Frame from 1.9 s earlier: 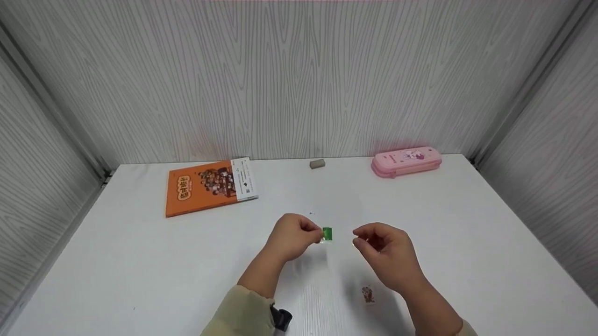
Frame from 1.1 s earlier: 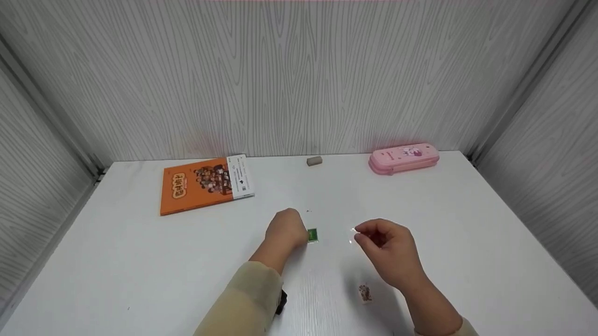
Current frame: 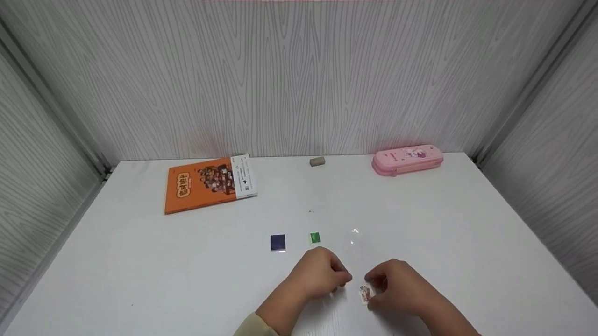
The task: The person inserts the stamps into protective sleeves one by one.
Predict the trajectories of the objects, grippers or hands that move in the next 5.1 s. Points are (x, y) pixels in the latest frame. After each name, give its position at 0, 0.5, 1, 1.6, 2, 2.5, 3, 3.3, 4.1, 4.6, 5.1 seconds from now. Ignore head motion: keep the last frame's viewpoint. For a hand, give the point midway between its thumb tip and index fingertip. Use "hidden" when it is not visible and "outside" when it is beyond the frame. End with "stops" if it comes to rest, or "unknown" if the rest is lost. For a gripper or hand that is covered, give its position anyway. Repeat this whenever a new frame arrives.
white stamp with red-brown picture: (365, 294) (363, 293) (366, 286) (365, 272) (383, 246) (384, 246) (383, 246) (383, 247) (383, 245) (372, 237) (365, 238)
left hand: (345, 274) (349, 282) (358, 286) (353, 275) (346, 246) (342, 232) (346, 233) (346, 233) (348, 227) (345, 242) (343, 239)
right hand: (363, 288) (364, 290) (362, 284) (357, 270) (378, 245) (379, 244) (378, 245) (378, 244) (380, 242) (370, 236) (364, 236)

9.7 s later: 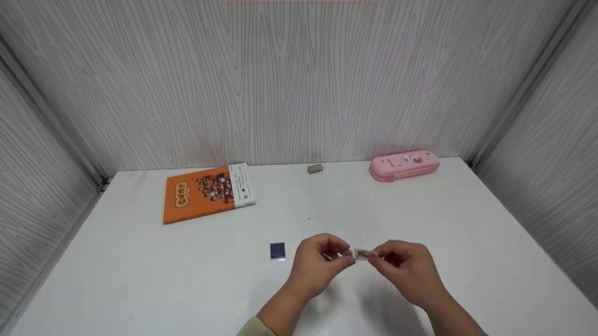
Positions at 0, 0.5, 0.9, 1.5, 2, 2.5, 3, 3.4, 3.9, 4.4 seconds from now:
clear plastic sleeve: (357, 254) (357, 255) (359, 259) (360, 262) (361, 262) (367, 247) (364, 247) stops
right hand: (364, 253) (364, 254) (363, 257) (361, 260) (357, 260) (369, 241) stops

